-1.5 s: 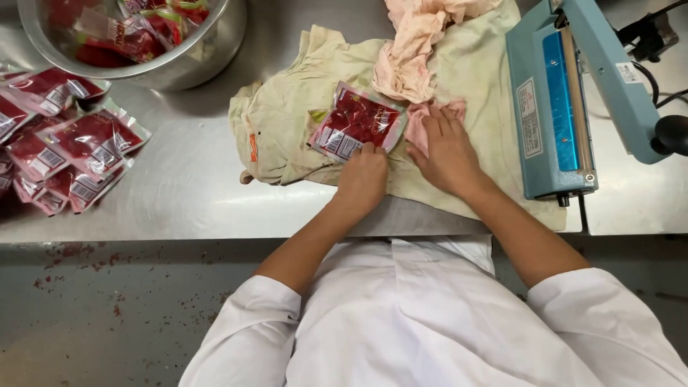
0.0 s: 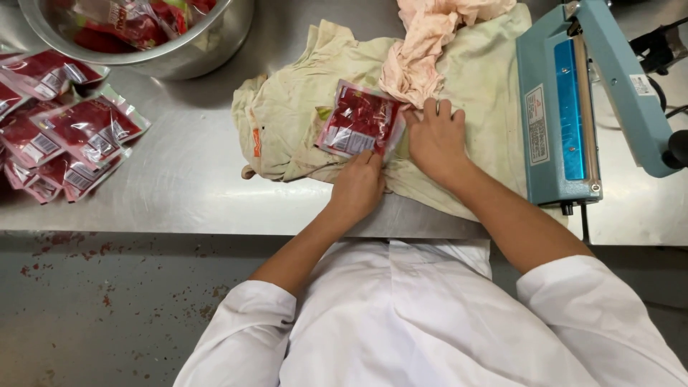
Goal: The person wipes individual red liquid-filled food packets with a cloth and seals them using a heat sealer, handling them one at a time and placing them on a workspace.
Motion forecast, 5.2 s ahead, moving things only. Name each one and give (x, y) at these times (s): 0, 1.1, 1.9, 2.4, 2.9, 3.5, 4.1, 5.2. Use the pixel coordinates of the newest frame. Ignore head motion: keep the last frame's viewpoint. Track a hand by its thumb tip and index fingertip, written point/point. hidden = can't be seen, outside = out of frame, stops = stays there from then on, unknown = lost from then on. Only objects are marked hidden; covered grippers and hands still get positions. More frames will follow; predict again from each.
red pork food packet: (361, 120) (395, 121) (385, 138) (171, 128) outside outside outside hidden
red pork food packet: hidden hidden hidden hidden hidden (149, 23) (318, 61) (400, 138)
small pink wiping cloth: (421, 112) (370, 122) (432, 139) (457, 132) (456, 122) (456, 123) (476, 134) (476, 134)
left hand: (378, 175)/(377, 169) (336, 132)/(336, 135) (336, 130)/(337, 134) (85, 115)/(97, 91) outside outside (288, 35)/(289, 38) (355, 120)/(370, 117)
right hand: (413, 128)/(410, 117) (354, 147)/(345, 121) (429, 173)/(425, 155) (464, 154)/(458, 136) (463, 144)/(456, 121) (465, 147)/(457, 129) (399, 91)/(396, 77) (447, 132)/(447, 134)

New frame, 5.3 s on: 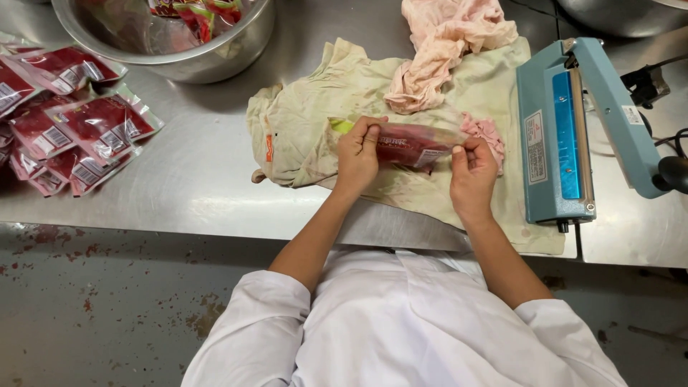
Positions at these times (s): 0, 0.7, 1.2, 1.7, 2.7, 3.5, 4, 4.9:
red pork food packet: (415, 145) (414, 146) (414, 143) (422, 161) (401, 150) (398, 153) (413, 154) (401, 157)
small pink wiping cloth: (484, 138) (473, 144) (469, 138) (387, 157) (426, 137) (433, 159) (452, 115) (398, 129)
left hand: (373, 123)/(387, 127) (373, 127)/(378, 128) (381, 120)/(381, 123) (378, 135)/(374, 148) (382, 135)/(385, 139) (383, 141)/(385, 144) (375, 141)/(380, 141) (366, 136)/(372, 138)
right hand: (458, 147)/(458, 148) (484, 137)/(497, 131) (525, 99)/(530, 104) (389, 151)/(387, 140) (414, 175)/(416, 134) (445, 158)/(446, 149) (434, 140)/(447, 108) (401, 144)/(392, 131)

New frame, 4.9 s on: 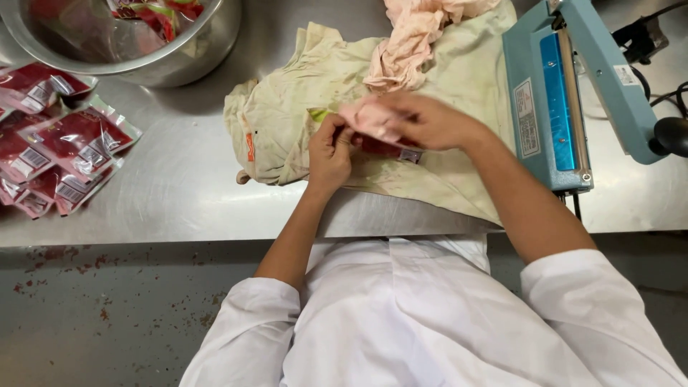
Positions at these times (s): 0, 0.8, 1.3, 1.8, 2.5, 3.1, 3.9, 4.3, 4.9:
red pork food packet: (387, 144) (387, 147) (457, 169) (536, 141) (530, 95) (523, 96) stops
small pink wiping cloth: (374, 118) (445, 104) stops
blue heat sealer with lever arm: (572, 95) (572, 95) (572, 95) (572, 95) (590, 80) (567, 87) (564, 90) stops
left hand: (348, 125)/(355, 127) (353, 120)/(357, 124) (414, 172)/(444, 167) (508, 152)/(503, 129) (507, 111)/(494, 88) (506, 98)/(497, 88) (508, 101)/(498, 91) (501, 92)/(497, 87) (519, 98)/(506, 80)
right hand: (386, 130)/(376, 117) (383, 176)/(400, 138) (496, 164)/(501, 175) (591, 138)/(615, 147) (655, 98)/(662, 91) (599, 157)/(604, 149) (622, 144)/(611, 135) (599, 158)/(597, 152) (605, 148)/(594, 146)

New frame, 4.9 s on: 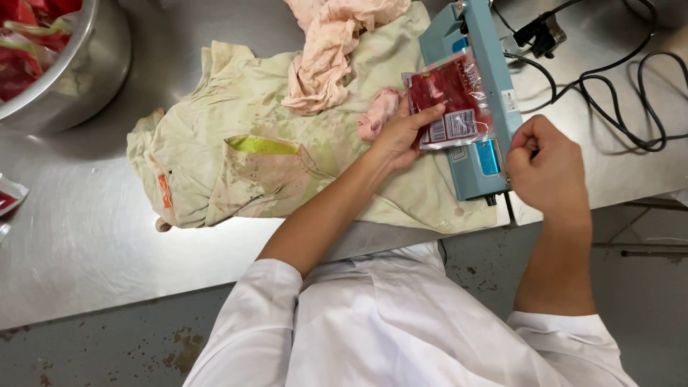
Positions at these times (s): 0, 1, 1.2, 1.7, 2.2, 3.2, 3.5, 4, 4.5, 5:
red pork food packet: (449, 102) (314, 151) (325, 144) (305, 140) (315, 134) (300, 132) (292, 128) (294, 134) (291, 134) (289, 136)
small pink wiping cloth: (377, 114) (309, 117) (277, 139) (302, 162) (273, 133) (349, 117) (328, 116) (362, 145) (357, 137) (347, 155)
blue heat sealer with lever arm: (480, 101) (479, 87) stops
left hand: (444, 109)/(432, 88) (263, 154)/(259, 154) (257, 157)/(257, 156) (246, 153)/(248, 157) (248, 151)/(248, 153) (250, 148)/(251, 153) (245, 149)/(246, 153) (286, 159)/(277, 142) (305, 178)/(304, 174) (306, 169)/(303, 176)
right hand: (526, 156)/(517, 155) (305, 147)/(298, 96) (285, 166)/(264, 151) (311, 188)/(315, 179) (263, 183)/(251, 151) (346, 145)/(340, 129) (327, 148)/(315, 122) (358, 183)/(356, 161) (361, 158)/(353, 140) (328, 177)/(316, 165)

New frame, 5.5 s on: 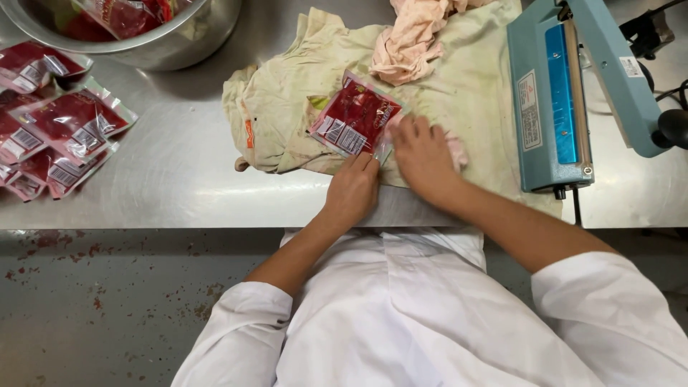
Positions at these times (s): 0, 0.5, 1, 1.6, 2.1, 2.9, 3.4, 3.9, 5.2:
red pork food packet: (357, 118) (358, 117) (359, 115) (361, 85) outside outside outside outside hidden
red pork food packet: hidden hidden hidden hidden hidden (136, 6) outside outside (374, 122)
small pink wiping cloth: (432, 140) (434, 140) (409, 143) (436, 88) (437, 81) (435, 72) (436, 72) (449, 100) (461, 135)
left hand: (373, 173)/(374, 170) (373, 171)/(375, 171) (375, 172)/(376, 170) (328, 99)/(324, 107) outside outside outside outside (353, 116)/(351, 109)
right hand: (398, 143)/(394, 129) (402, 142)/(396, 122) (388, 164)/(375, 145) (437, 115)/(423, 80) (447, 99)/(432, 73) (441, 95)/(430, 68) (442, 96)/(431, 67) (431, 70)/(433, 60) (409, 113)/(410, 112)

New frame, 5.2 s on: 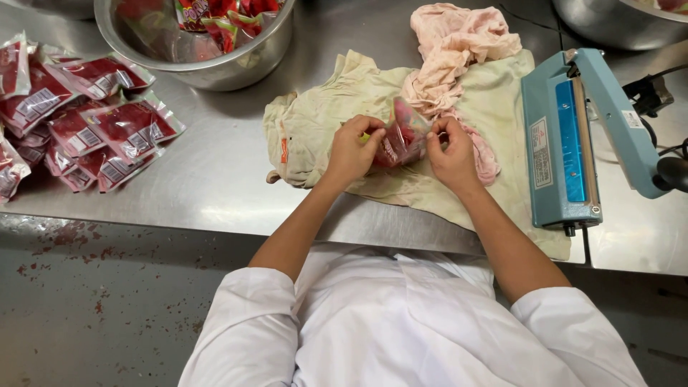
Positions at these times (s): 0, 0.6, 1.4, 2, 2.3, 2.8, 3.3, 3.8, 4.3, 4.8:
red pork food packet: (401, 138) (405, 139) (405, 140) (407, 136) (416, 139) (403, 155) (386, 148) (390, 149) (395, 149) (399, 145)
small pink wiping cloth: (477, 151) (477, 151) (479, 155) (441, 169) (390, 139) (388, 181) (400, 172) (388, 178) (418, 171) (499, 109)
left hand: (383, 130)/(382, 124) (364, 129)/(367, 129) (370, 124)/(369, 130) (375, 121)/(373, 127) (375, 130)/(374, 129) (372, 134)/(374, 137) (380, 137)/(380, 139) (378, 140)/(373, 145) (371, 139)/(370, 139) (364, 130)/(364, 133)
right hand: (433, 133)/(434, 132) (453, 133)/(454, 134) (474, 141)/(494, 135) (488, 125)/(495, 138) (422, 54)/(428, 63) (384, 155)/(385, 147) (435, 150)/(430, 148) (386, 163)/(377, 137) (459, 144)/(449, 141) (436, 135)/(437, 133)

